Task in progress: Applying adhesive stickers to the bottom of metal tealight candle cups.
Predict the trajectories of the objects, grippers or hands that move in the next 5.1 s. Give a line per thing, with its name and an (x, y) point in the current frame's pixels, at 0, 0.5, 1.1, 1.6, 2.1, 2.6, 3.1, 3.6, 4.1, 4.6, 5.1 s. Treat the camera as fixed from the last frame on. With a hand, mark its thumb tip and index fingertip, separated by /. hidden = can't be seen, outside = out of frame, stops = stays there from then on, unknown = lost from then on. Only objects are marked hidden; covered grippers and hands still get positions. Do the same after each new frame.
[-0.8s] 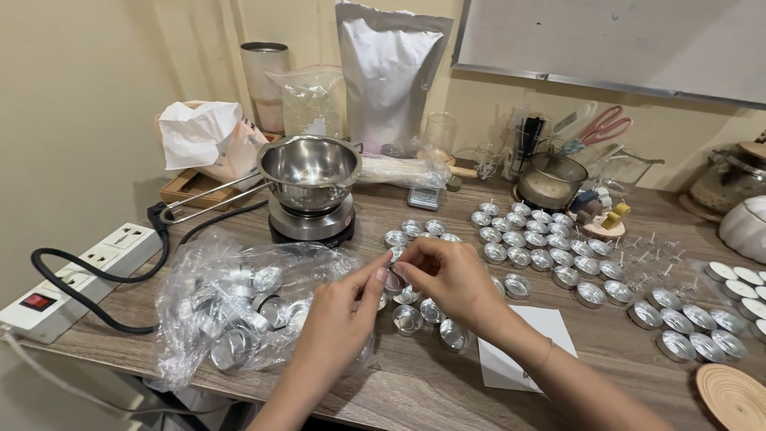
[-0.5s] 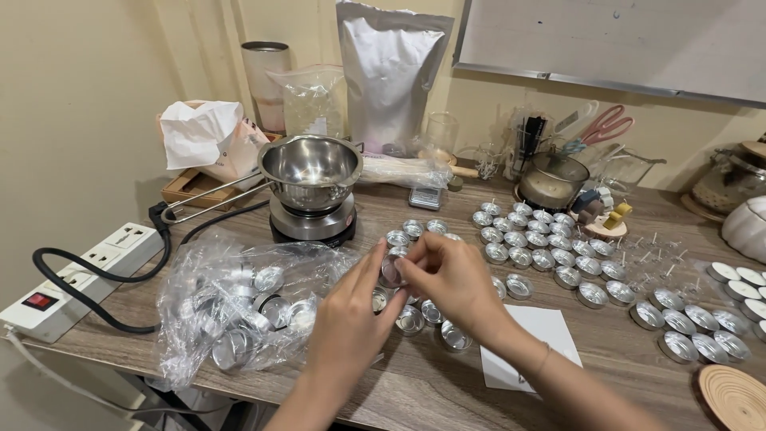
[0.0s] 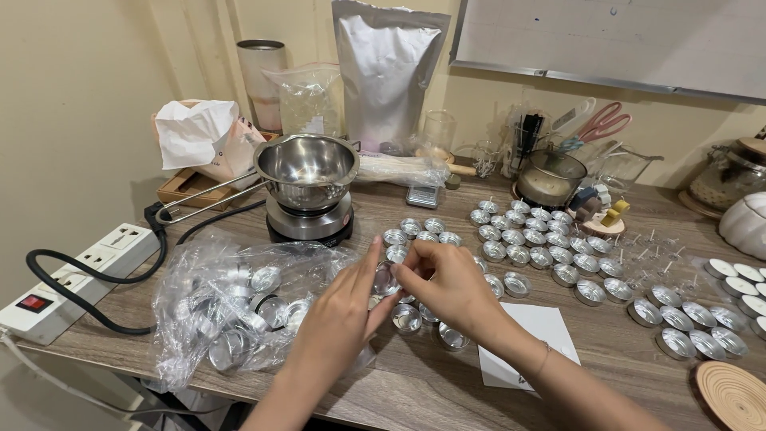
metal tealight cup: (387, 279) (383, 234) (363, 260) stops
clear plastic bag of metal tealight cups: (245, 309) (245, 309) (266, 325) (255, 304) (279, 323) (307, 347) (298, 349) (297, 346) (295, 342) (288, 304) (200, 374)
left hand: (397, 300)/(373, 241) (367, 292)/(359, 252) (238, 362)/(232, 302) (150, 289)/(139, 286) (167, 224)/(187, 199) (291, 235)/(306, 229) (295, 228)/(310, 212) (272, 239)/(297, 254) (239, 237)/(277, 250) (153, 263)/(176, 275) (308, 282)/(316, 238)
right hand: (399, 270)/(408, 280) (392, 228)/(396, 228) (371, 319)/(326, 328) (378, 232)/(352, 232) (369, 184)/(331, 189) (316, 230)/(312, 210) (324, 215)/(314, 221) (278, 291)/(256, 231) (306, 235)/(286, 242) (381, 239)/(371, 253) (287, 288)/(286, 280)

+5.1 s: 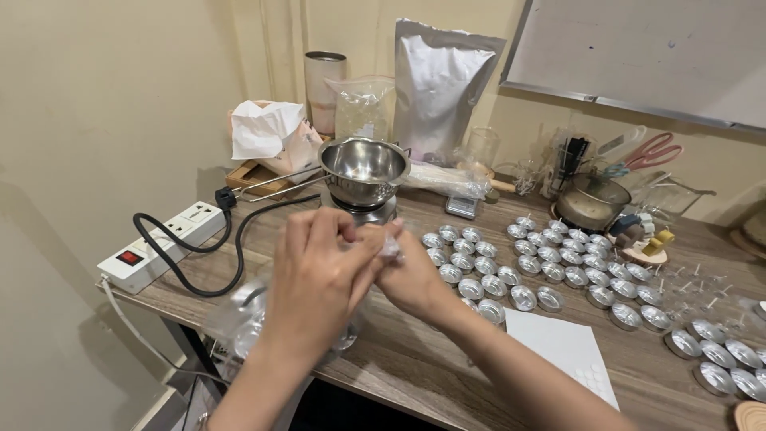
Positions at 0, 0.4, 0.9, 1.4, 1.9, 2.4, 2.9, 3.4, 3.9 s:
clear plastic bag of metal tealight cups: (287, 314) (330, 306) (334, 296) (343, 299) (342, 321) (351, 329) (342, 329) (358, 324) (348, 304)
left hand: (378, 253)/(388, 217) (323, 239)/(328, 261) (316, 256)/(327, 253) (346, 263)/(346, 239) (345, 266)/(353, 249) (347, 256)/(348, 241) (332, 244)/(337, 231) (332, 253)/(342, 248) (333, 256)/(332, 250)
right hand: (353, 260)/(350, 254) (350, 249)/(347, 254) (328, 283)/(299, 266) (352, 221)/(335, 239) (357, 235)/(348, 260) (351, 282)/(360, 262) (356, 261)/(357, 254) (350, 289)/(355, 264) (347, 272)/(349, 247)

